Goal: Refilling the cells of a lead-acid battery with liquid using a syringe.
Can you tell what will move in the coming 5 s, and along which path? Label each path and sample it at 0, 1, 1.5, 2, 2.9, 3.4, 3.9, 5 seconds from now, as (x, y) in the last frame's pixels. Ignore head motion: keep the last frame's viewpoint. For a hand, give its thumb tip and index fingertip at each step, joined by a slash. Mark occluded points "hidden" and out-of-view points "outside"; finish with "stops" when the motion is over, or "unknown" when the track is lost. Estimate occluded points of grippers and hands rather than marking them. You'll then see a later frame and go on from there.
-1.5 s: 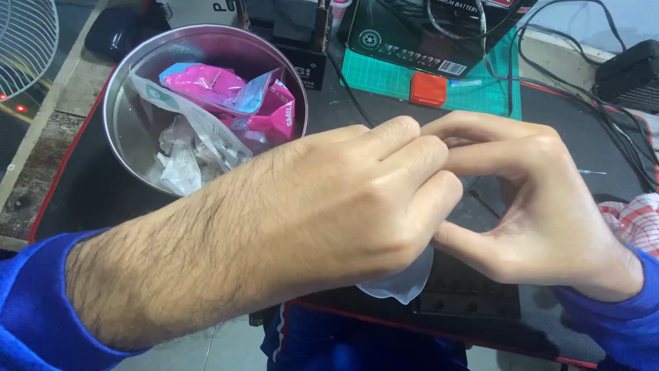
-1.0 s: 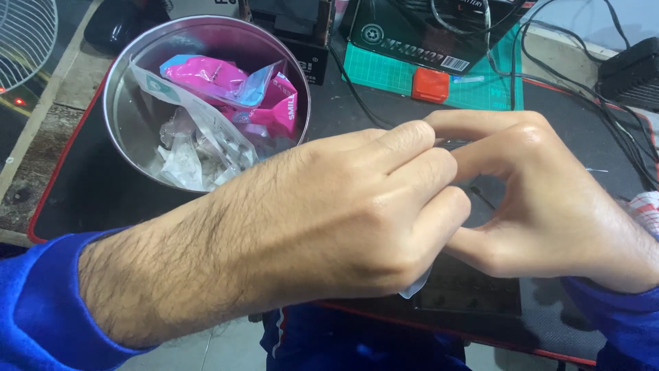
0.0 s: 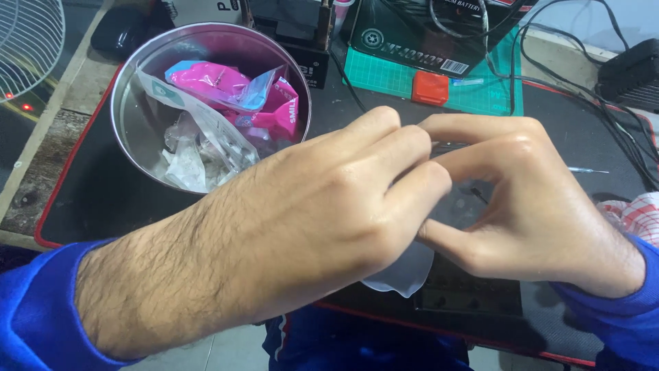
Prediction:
large syringe with blue needle hub: hidden (427, 202) (428, 208) (430, 212) (425, 212) (431, 206) (428, 206) (454, 217)
left hand: (382, 163)/(404, 183) (365, 189)/(407, 187) (430, 206)/(415, 192) (411, 186)/(414, 204) (420, 214)/(408, 208) (421, 206)/(411, 205) (420, 193)/(410, 206) (455, 337)/(424, 267)
right hand: (408, 201)/(429, 219) (387, 220)/(430, 227) (404, 216)/(433, 227) (403, 226)/(418, 232) (408, 228)/(426, 228) (396, 223)/(414, 227) (395, 215)/(412, 207) (439, 220)/(433, 202)

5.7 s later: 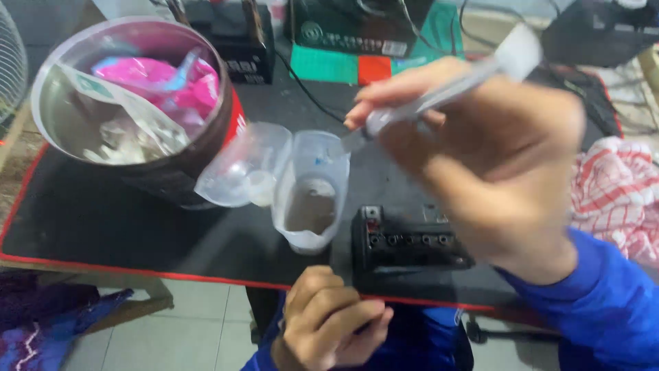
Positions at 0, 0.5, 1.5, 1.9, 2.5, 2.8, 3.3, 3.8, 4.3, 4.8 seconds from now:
large syringe with blue needle hub: (420, 106) (550, 166) (546, 209) (551, 212) (552, 223) (562, 227) (558, 225) (565, 226) (567, 231) (541, 234)
left hand: (390, 307)/(379, 303) (413, 316)/(407, 316) (456, 357)/(454, 350) (456, 356)/(453, 347) (454, 358)/(455, 347) (455, 361)/(453, 349) (455, 360)/(453, 348) (456, 360)/(452, 347) (455, 361)/(451, 347) (449, 361)/(449, 347)
right hand: (391, 124)/(375, 103) (651, 170)/(641, 170) (570, 211)/(568, 221) (583, 218)/(556, 237) (595, 232)/(556, 240) (619, 232)/(605, 240) (600, 225)/(594, 238) (604, 225)/(600, 235) (618, 241)/(589, 241) (602, 241)/(593, 254)

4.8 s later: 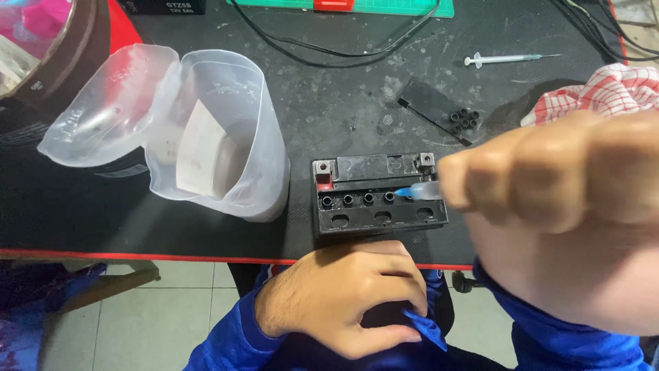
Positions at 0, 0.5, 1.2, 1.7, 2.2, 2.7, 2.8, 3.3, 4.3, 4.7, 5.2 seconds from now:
large syringe with blue needle hub: (535, 179) (496, 176) (478, 188) (572, 173) (619, 168) (580, 172) (579, 172) (644, 165) (594, 168) (589, 170) (486, 181)
left hand: (419, 334)/(420, 317) (416, 335)/(418, 318) (416, 338)/(418, 320) (423, 339)/(418, 321) (428, 339)/(420, 318) (430, 341)/(421, 317) (430, 341)/(421, 317) (429, 340)/(421, 317) (425, 337)/(420, 317) (420, 336)/(416, 317) (414, 338)/(414, 320)

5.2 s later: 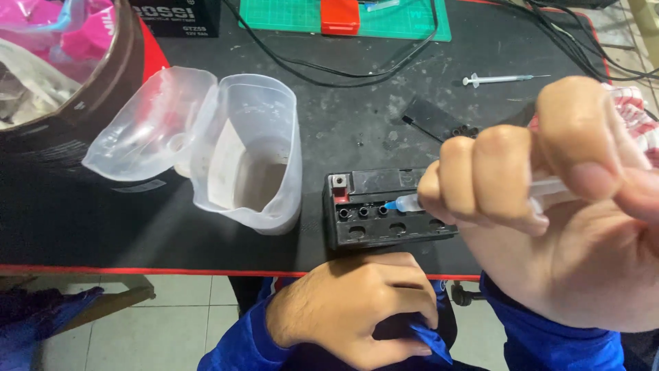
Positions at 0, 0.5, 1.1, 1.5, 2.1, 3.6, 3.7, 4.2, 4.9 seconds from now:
large syringe with blue needle hub: (515, 192) (447, 191) (408, 198) (409, 199) (409, 200) hidden (525, 62) outside hidden
left hand: (431, 346)/(431, 329) (428, 351)/(426, 331) (430, 355)/(426, 328) (429, 351)/(426, 328) (430, 351)/(425, 327) (150, 340)/(130, 323) (91, 315)/(64, 299) (72, 187)/(50, 156) (176, 109)/(200, 74)
right hand: (617, 178)/(583, 192) (536, 188)/(507, 214) (480, 183)/(447, 246) (479, 184)/(433, 224) (459, 189)/(445, 191) unknown

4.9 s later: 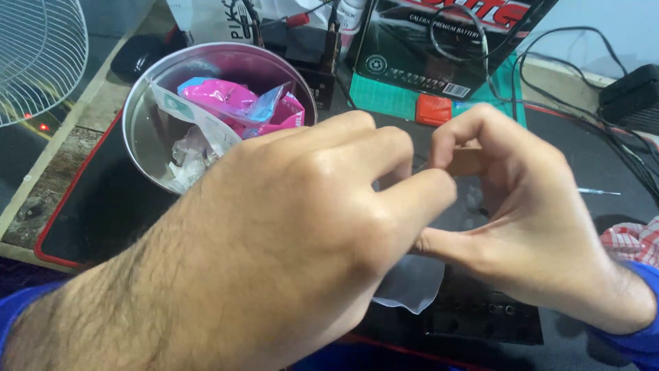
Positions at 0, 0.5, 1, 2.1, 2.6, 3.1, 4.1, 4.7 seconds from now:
left hand: (376, 224)/(411, 211) (401, 192)/(388, 227) (408, 190)/(394, 211) (430, 180)/(414, 197) (396, 192)/(382, 212) (409, 184)/(395, 212) (419, 212)/(398, 211) (425, 165)/(401, 195)
right hand: (392, 233)/(437, 172) (426, 228)/(433, 175) (446, 218)/(438, 179) (442, 217)/(449, 199) unknown

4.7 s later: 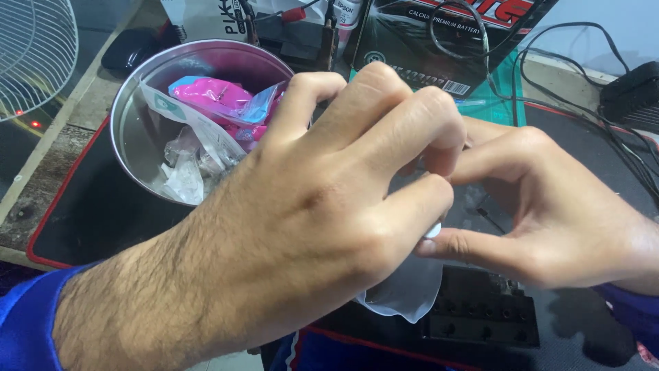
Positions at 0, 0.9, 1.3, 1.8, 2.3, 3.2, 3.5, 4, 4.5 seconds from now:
large syringe with blue needle hub: (432, 231) (430, 237) (444, 235) (432, 226) (425, 230) (441, 235) (443, 239) (433, 225) (438, 217)
left hand: (427, 171)/(402, 202) (430, 169)/(418, 197) (420, 180)/(416, 209) (411, 192)/(424, 203) (417, 202)/(413, 220) (431, 192)/(413, 224) (444, 200)/(420, 229) (430, 189)/(406, 221) (443, 211)/(418, 217)
right hand: (416, 246)/(431, 235) (417, 231)/(413, 224) (424, 218)/(405, 198) (401, 246)/(427, 243) (394, 236)/(419, 232) (424, 235)/(448, 237) (443, 228)/(444, 218) (417, 225)/(441, 223) (412, 216)/(431, 215)

